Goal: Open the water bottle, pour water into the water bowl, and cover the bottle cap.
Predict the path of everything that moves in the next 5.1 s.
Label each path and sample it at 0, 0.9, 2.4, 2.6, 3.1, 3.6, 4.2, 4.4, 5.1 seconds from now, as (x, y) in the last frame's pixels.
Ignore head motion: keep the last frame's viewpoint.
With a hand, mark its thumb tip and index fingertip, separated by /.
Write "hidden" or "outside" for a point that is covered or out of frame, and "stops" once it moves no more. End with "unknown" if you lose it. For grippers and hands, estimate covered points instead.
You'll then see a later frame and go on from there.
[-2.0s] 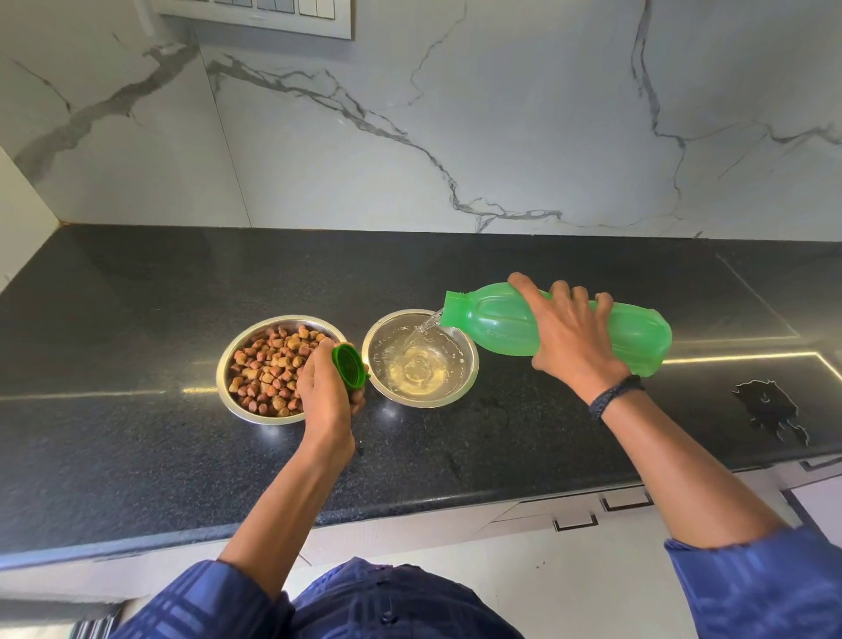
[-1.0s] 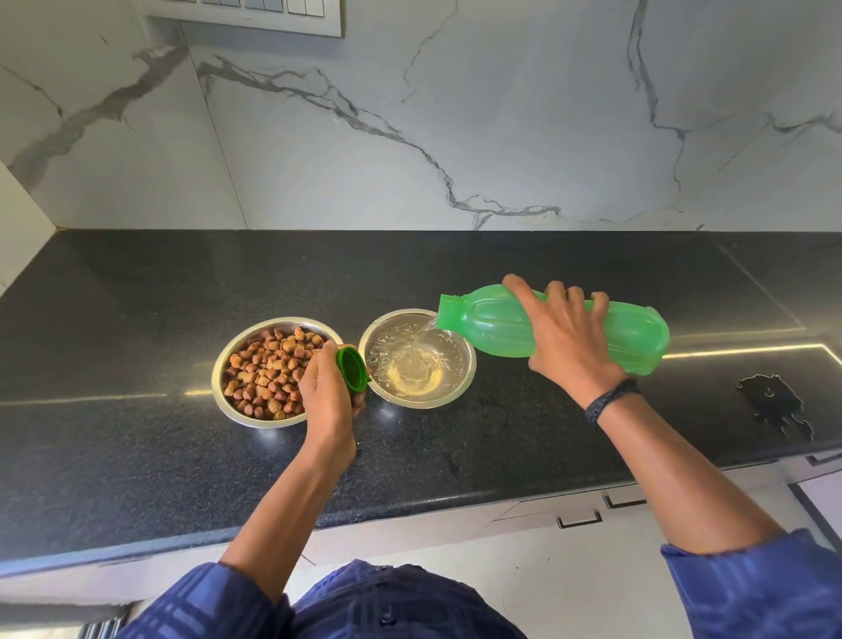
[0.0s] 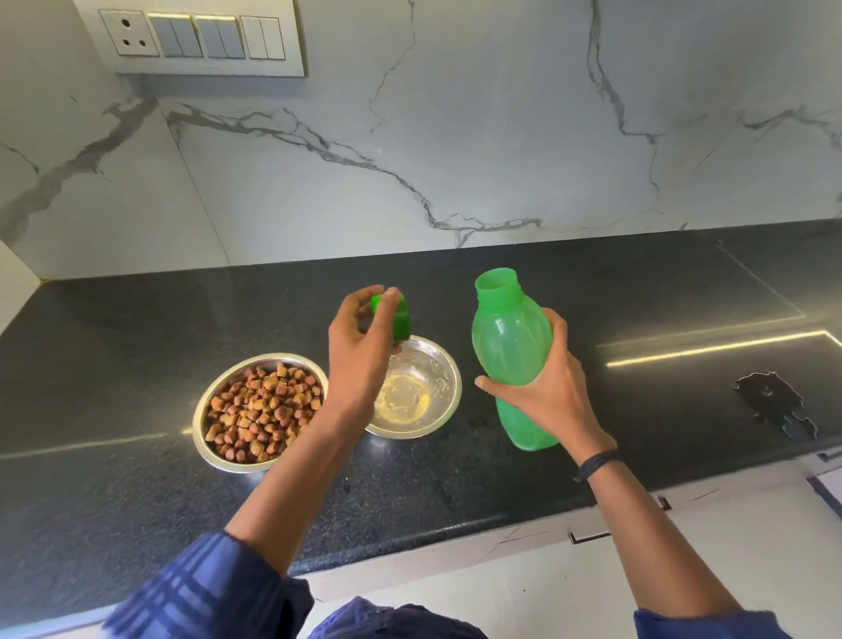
green plastic water bottle: (516, 360) (479, 368) (485, 368) (482, 369) (485, 371) (459, 377) (470, 246) (439, 216) (407, 208)
green bottle cap: (393, 318) hidden (474, 294) (471, 295) (483, 295) (408, 328) (480, 173) (449, 160) (409, 148)
left hand: (391, 290)/(387, 286) (465, 262)/(444, 284) (489, 313)/(475, 286) (489, 311)/(454, 304) (511, 308)/(463, 298) (451, 336)/(461, 313) (367, 295)/(365, 266) (342, 303)/(333, 276) (307, 344)/(293, 315)
right hand: (478, 382)/(535, 312) (442, 388)/(500, 324) (450, 387)/(510, 324) (447, 389)/(506, 325) (447, 388)/(516, 335) (437, 404)/(493, 339) (444, 254)/(495, 218) (418, 226)/(460, 195) (388, 220)/(438, 200)

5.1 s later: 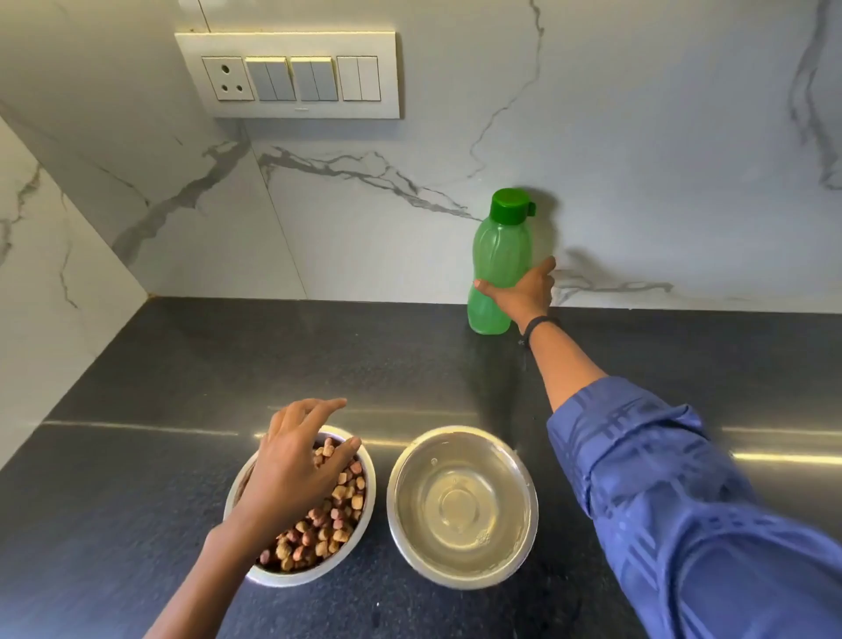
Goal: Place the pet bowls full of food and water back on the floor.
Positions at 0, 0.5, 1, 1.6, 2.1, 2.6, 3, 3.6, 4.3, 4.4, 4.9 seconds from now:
green plastic water bottle: (499, 270) (485, 293) (485, 293) (485, 293) (485, 293) (485, 293) (485, 293) (485, 293) hidden hidden hidden
steel bowl of kibble: (303, 507) (303, 507) (295, 508) (298, 503) (292, 511) (287, 521) (199, 591) outside hidden hidden hidden
steel water bowl: (462, 506) (462, 506) (462, 506) (459, 506) (460, 506) (451, 515) (397, 532) outside outside outside outside
left hand: (355, 439)/(345, 397) (279, 521)/(237, 455) (275, 570)/(260, 547) (272, 552)/(274, 531) (276, 568)/(278, 537) (263, 578)/(260, 541) outside/(167, 622) outside unknown
right hand: (473, 281)/(539, 259) (512, 466)/(575, 458) (462, 594)/(531, 582) (468, 566)/(496, 553) (469, 577)/(454, 552) (470, 589)/(453, 560) (421, 613)/(410, 578) outside outside outside outside

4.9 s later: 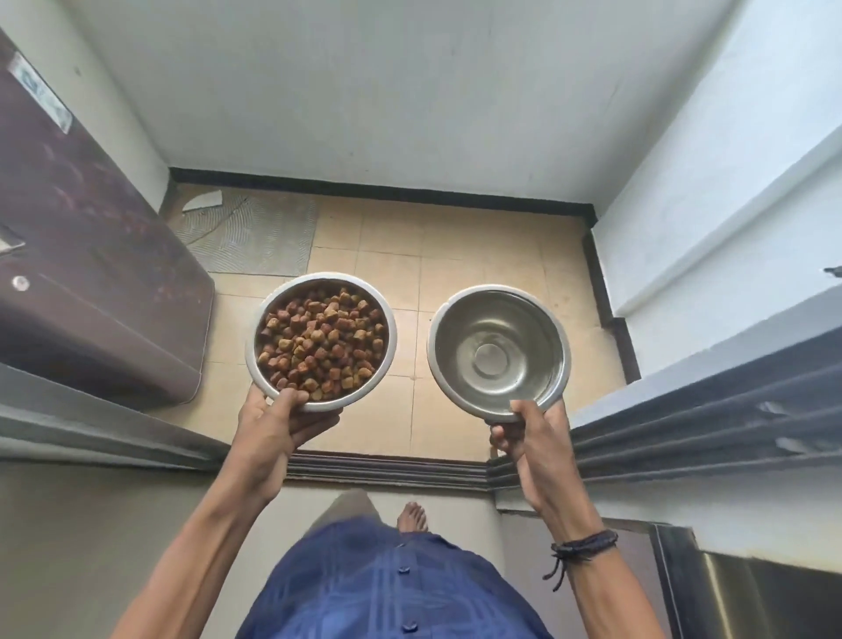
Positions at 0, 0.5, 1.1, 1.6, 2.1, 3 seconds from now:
steel bowl of kibble: (321, 341) (319, 254) (332, 186) (359, 247) (368, 296) (369, 301)
steel water bowl: (499, 353) (455, 239) (435, 189) (420, 245) (418, 289) (411, 299)
left hand: (304, 394)/(297, 366) (308, 291)/(301, 274) (318, 210)/(311, 198) (352, 264)/(343, 253) (363, 310)/(357, 301) (365, 313)/(360, 310)
right hand: (510, 402)/(518, 377) (465, 278)/(468, 263) (437, 220)/(445, 204) (423, 266)/(428, 256) (419, 305)/(424, 297) (412, 314)/(418, 307)

